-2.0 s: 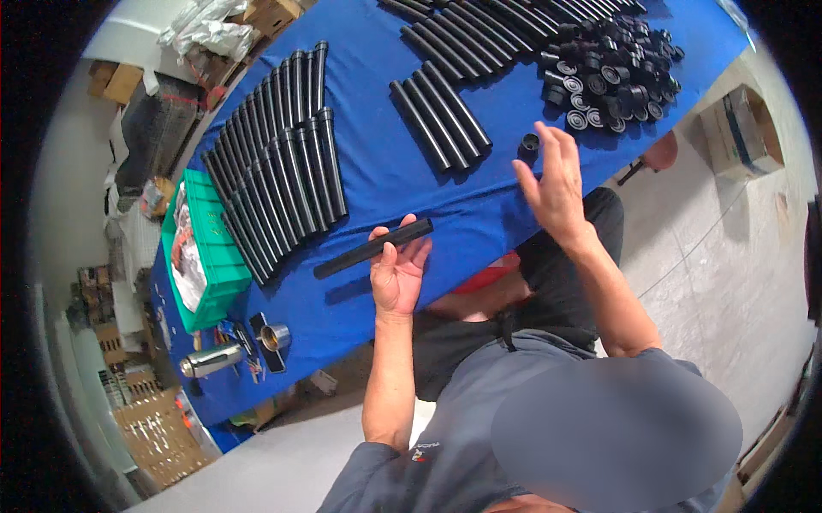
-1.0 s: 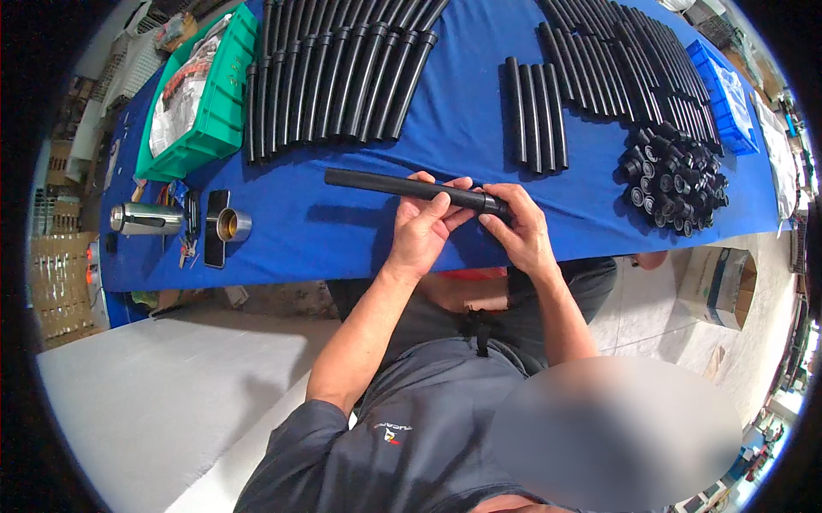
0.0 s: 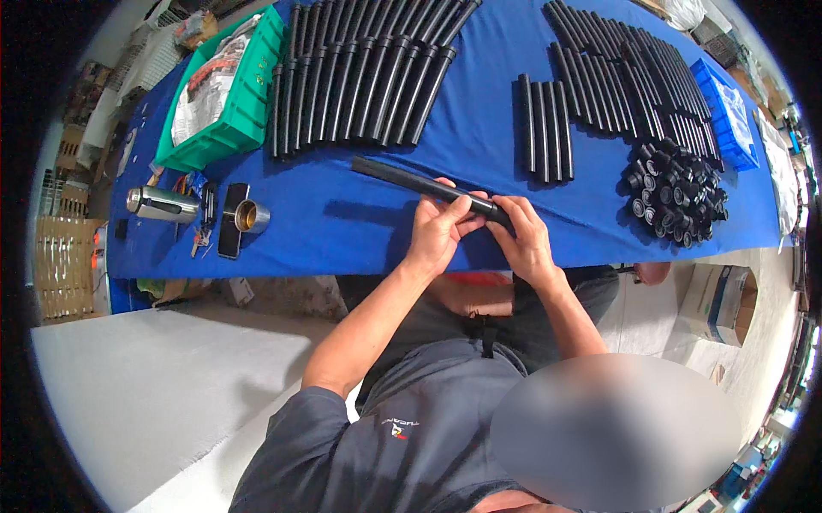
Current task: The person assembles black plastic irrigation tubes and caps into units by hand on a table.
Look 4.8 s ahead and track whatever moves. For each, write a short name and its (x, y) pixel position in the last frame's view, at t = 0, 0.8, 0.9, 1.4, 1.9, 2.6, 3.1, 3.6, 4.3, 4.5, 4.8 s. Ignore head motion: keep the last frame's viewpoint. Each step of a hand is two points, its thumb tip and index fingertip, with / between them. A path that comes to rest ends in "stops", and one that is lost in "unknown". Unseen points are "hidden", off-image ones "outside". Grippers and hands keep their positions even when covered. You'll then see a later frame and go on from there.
left hand: (463, 197)/(454, 184) (437, 195)/(441, 181) (437, 196)/(440, 182) (431, 194)/(436, 178) (429, 199)/(434, 183) (428, 198)/(434, 181) (425, 196)/(430, 181) (414, 191)/(426, 179) (417, 193)/(429, 180) stops
right hand: (492, 222)/(498, 199) (489, 216)/(495, 197) (489, 216)/(494, 198) (481, 217)/(489, 195) (476, 220)/(481, 205) (475, 218)/(483, 201) (471, 221)/(480, 199) stops

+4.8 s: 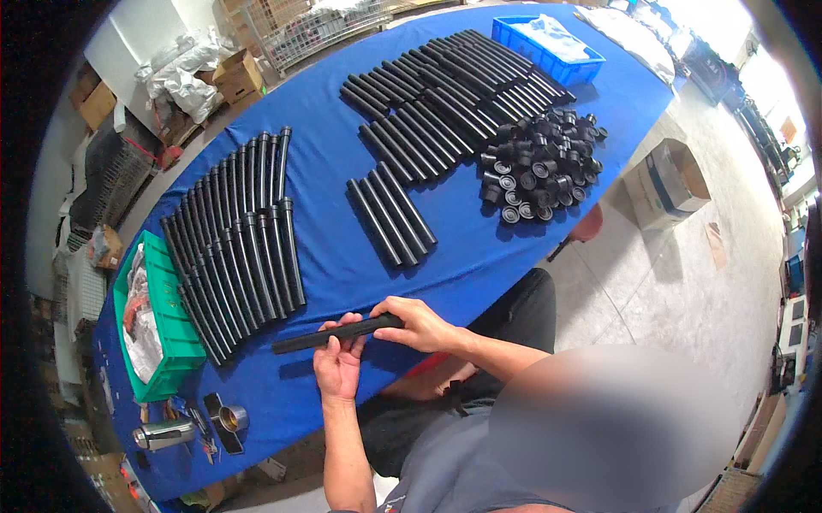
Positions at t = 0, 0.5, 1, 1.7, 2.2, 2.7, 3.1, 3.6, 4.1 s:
black plastic tube: (334, 333) (333, 336) (332, 337) (306, 354) (165, 237) (174, 239) (174, 238) stops
black plastic cap: (390, 322) (389, 322) (389, 320) (333, 301) (160, 195) (167, 214) stops
left hand: (333, 338)/(334, 321) (330, 339)/(332, 323) (325, 342)/(329, 327) (318, 377)/(296, 364) (177, 254)/(170, 261) (180, 245)/(172, 254) (182, 244)/(175, 252) (185, 246)/(166, 255) (177, 236)/(160, 248)
right hand: (380, 335)/(375, 315) (378, 336)/(373, 315) (375, 337)/(371, 316) (332, 310)/(333, 306) (336, 310)/(315, 287) (339, 315)/(320, 297) (339, 316)/(323, 301) (341, 318)/(325, 304) (328, 324)/(321, 320)

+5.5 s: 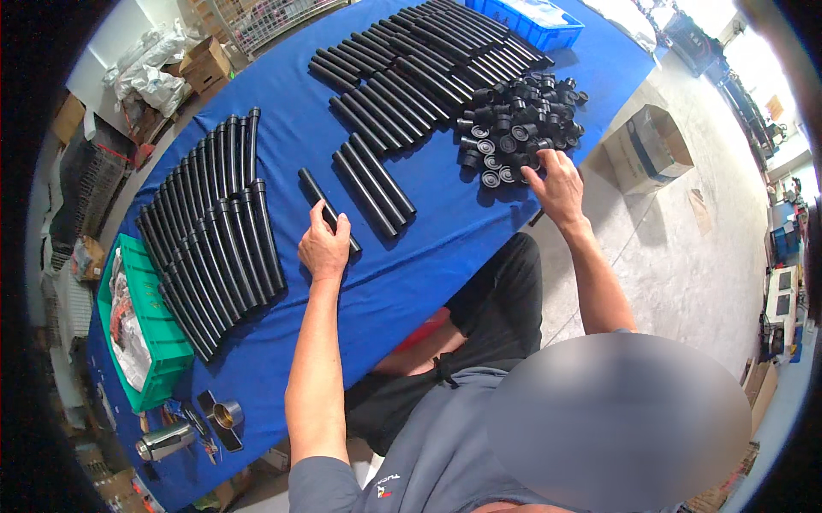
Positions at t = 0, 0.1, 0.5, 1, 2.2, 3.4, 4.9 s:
right hand: (528, 167)/(539, 153) (521, 170)/(534, 153) (520, 168)/(530, 151) (444, 203)/(442, 184) (526, 160)/(534, 136) (433, 171)/(436, 153) (516, 152)/(503, 129)

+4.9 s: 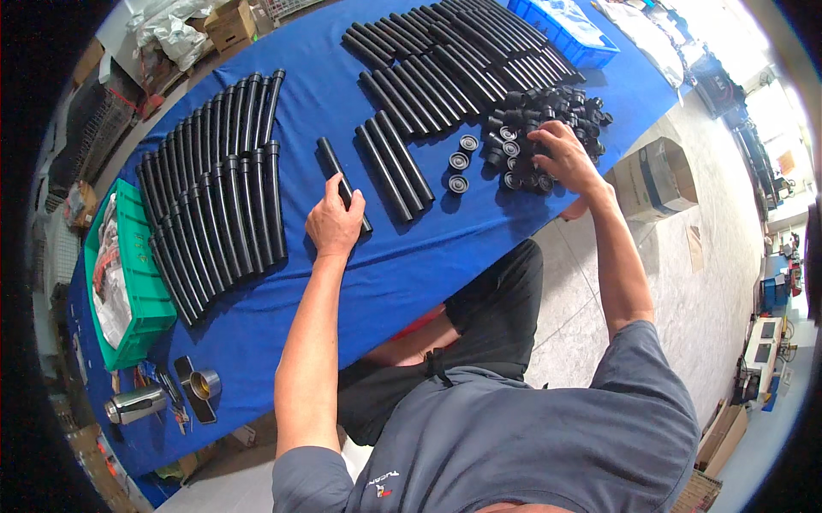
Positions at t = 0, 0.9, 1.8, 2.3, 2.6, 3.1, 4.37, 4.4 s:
right hand: (539, 159)/(530, 135) (508, 171)/(494, 151) (493, 169)/(495, 166) (494, 142)/(492, 138) (492, 147)/(493, 140) (536, 117)/(535, 106) stops

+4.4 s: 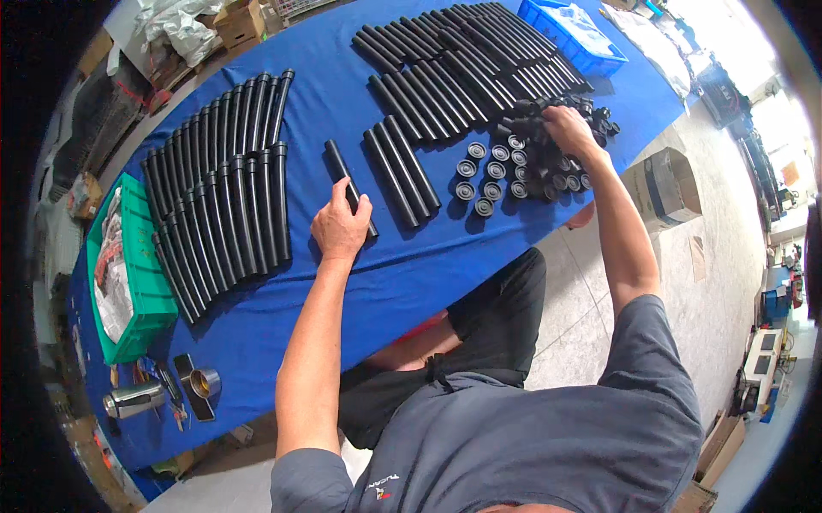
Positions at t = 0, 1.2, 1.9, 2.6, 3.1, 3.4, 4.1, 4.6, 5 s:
right hand: (547, 122)/(546, 117) (528, 131)/(532, 117) (529, 132)/(531, 115) (458, 150)/(456, 142) (505, 121)/(507, 114) (499, 132)/(499, 122) (486, 134)/(471, 124) (518, 112)/(519, 112) (511, 123)/(513, 123)

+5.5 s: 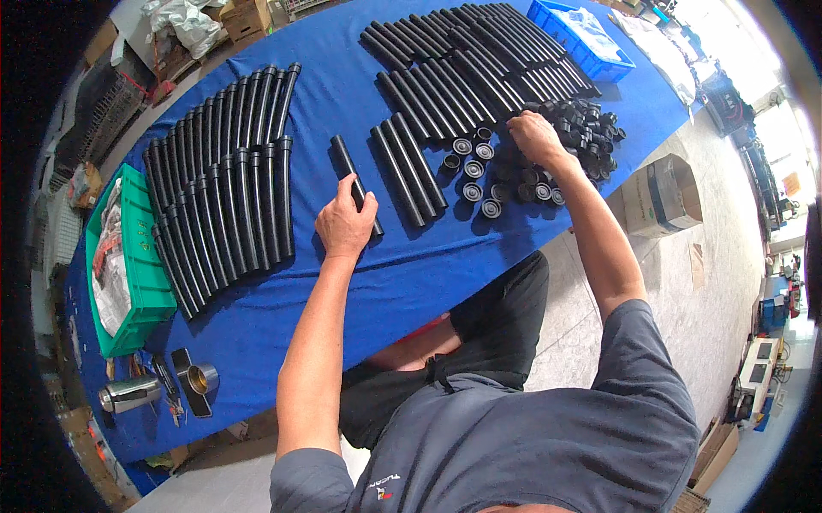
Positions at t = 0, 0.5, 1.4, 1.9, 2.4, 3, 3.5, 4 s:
black plastic cap: hidden (513, 124) (498, 136) stops
right hand: (516, 130)/(511, 127) (519, 130)/(521, 126) (525, 97)/(531, 94) (531, 108)/(525, 93) (512, 131)/(512, 121) (557, 139)/(543, 128) (551, 129)/(551, 111) (528, 129)/(528, 112)

